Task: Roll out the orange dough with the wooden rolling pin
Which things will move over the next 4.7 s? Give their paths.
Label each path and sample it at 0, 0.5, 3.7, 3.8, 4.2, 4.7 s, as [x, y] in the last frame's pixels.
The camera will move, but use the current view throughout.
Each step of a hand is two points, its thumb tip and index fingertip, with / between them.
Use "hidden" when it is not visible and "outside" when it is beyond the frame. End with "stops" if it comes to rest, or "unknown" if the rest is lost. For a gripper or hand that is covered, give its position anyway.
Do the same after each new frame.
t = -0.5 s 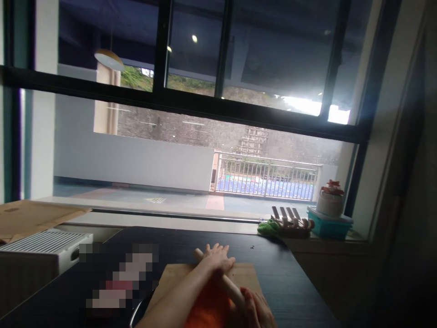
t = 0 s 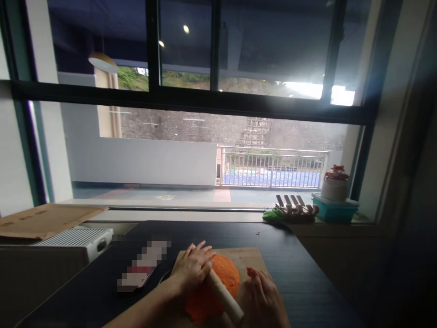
wooden rolling pin: [214, 283] [228, 268] [214, 275] [209, 281] [201, 287] [217, 280]
left hand: [212, 260]/[217, 255] [235, 244]/[234, 238] unknown
right hand: [247, 288]/[245, 270] [255, 280]/[247, 273] [217, 305]/[219, 287] [216, 311]/[215, 286] [205, 325]/[200, 293] [227, 312]/[219, 288]

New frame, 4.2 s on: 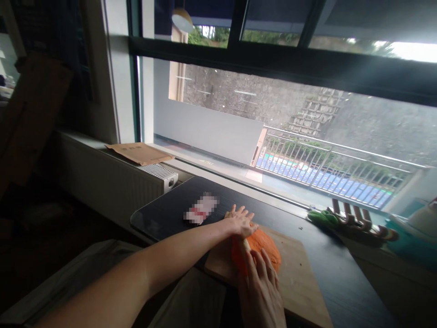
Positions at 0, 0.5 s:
wooden rolling pin: [243, 244] [255, 245]
left hand: [261, 226]/[255, 215] [273, 229]/[271, 222]
right hand: [247, 274]/[246, 249] [264, 275]/[260, 253]

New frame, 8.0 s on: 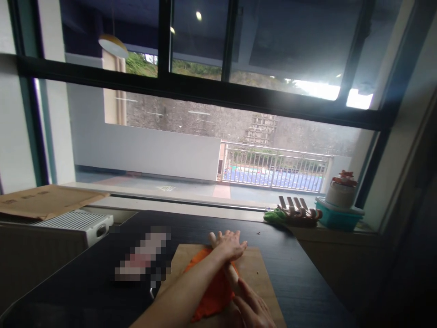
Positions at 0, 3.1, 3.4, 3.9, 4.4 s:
wooden rolling pin: [229, 269] [222, 272] [231, 268] [208, 279] [229, 272]
left hand: [248, 241]/[239, 234] [234, 243]/[231, 233] [247, 237]/[240, 229] [210, 253]/[215, 242] [243, 243]/[238, 234]

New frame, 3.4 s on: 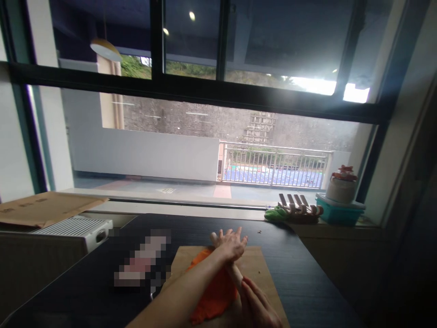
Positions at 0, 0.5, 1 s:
wooden rolling pin: [231, 268] [209, 281] [230, 272]
left hand: [247, 236]/[240, 229] [210, 254]/[215, 243] [244, 242]/[239, 233]

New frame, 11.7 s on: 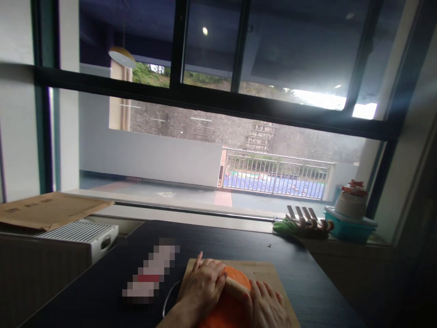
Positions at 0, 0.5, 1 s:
wooden rolling pin: [231, 284] [227, 267] [224, 280]
left hand: [223, 270]/[229, 267] [221, 274]/[222, 256] [216, 300]/[222, 273]
right hand: [249, 294]/[248, 285] [239, 246]/[238, 254] [242, 271]/[241, 261]

